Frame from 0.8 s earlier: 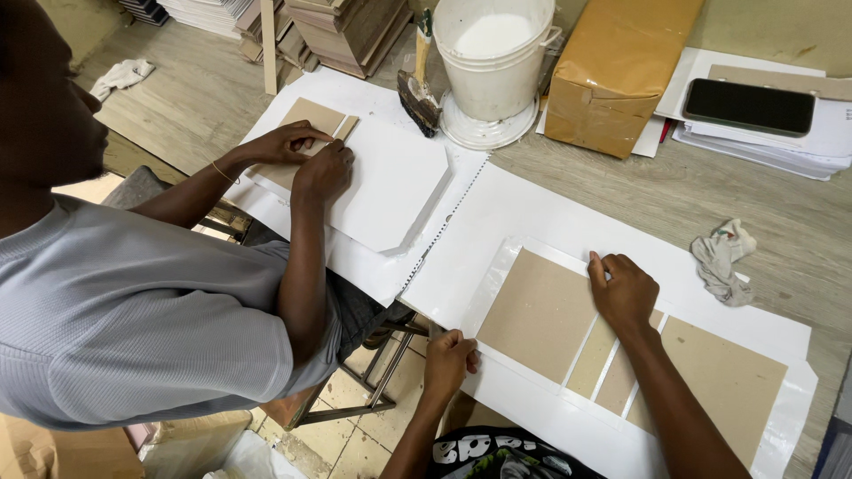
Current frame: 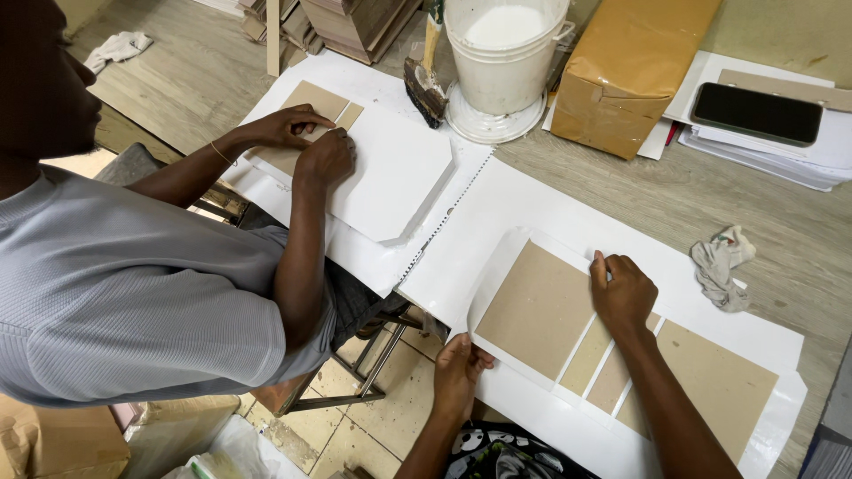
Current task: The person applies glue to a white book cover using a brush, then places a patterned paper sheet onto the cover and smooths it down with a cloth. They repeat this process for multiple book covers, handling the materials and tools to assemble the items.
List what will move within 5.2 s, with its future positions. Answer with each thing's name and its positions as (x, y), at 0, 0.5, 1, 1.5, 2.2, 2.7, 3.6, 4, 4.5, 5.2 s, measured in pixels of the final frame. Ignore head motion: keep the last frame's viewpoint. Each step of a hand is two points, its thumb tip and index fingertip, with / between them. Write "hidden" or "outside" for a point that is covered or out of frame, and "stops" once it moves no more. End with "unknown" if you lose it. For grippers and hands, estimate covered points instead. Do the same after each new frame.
white book cover with brown cardboard panels: (620, 362) (623, 363) (621, 335) (538, 277) (529, 331) (507, 329) (513, 324) (509, 331) (513, 339) (518, 337)
crumpled grey cloth: (720, 267) (720, 267) (720, 267) (720, 267) (720, 267) (720, 267) (650, 277) (620, 245) (604, 222) (740, 380)
left hand: (466, 338)/(480, 346) (468, 326)/(479, 353) (484, 293)/(492, 319) (426, 189)/(446, 198) (612, 255)/(631, 235) (628, 328)/(670, 310) (619, 311)/(620, 270) (591, 294)/(601, 286) (579, 290)/(587, 289) (483, 274)/(492, 270)
right hand: (601, 257)/(606, 284) (607, 257)/(612, 286) (548, 196)/(535, 195) (636, 143)/(633, 162) (694, 330)/(681, 333) (636, 346)/(664, 327) (643, 299)/(642, 283) (617, 268)/(617, 267) (598, 244)/(602, 241) (755, 372)/(751, 375)

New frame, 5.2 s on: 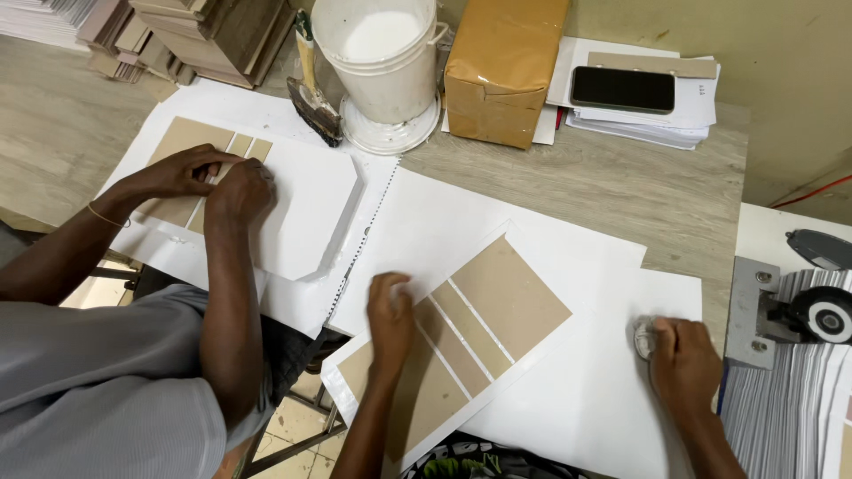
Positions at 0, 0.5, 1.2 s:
white book cover with brown cardboard panels: (450, 346) (444, 350) (500, 343)
left hand: (404, 291)/(412, 285) (316, 366)/(325, 362) (368, 321)/(383, 320)
right hand: (661, 323)/(659, 325) (539, 280)/(546, 276) (399, 308)/(405, 312)

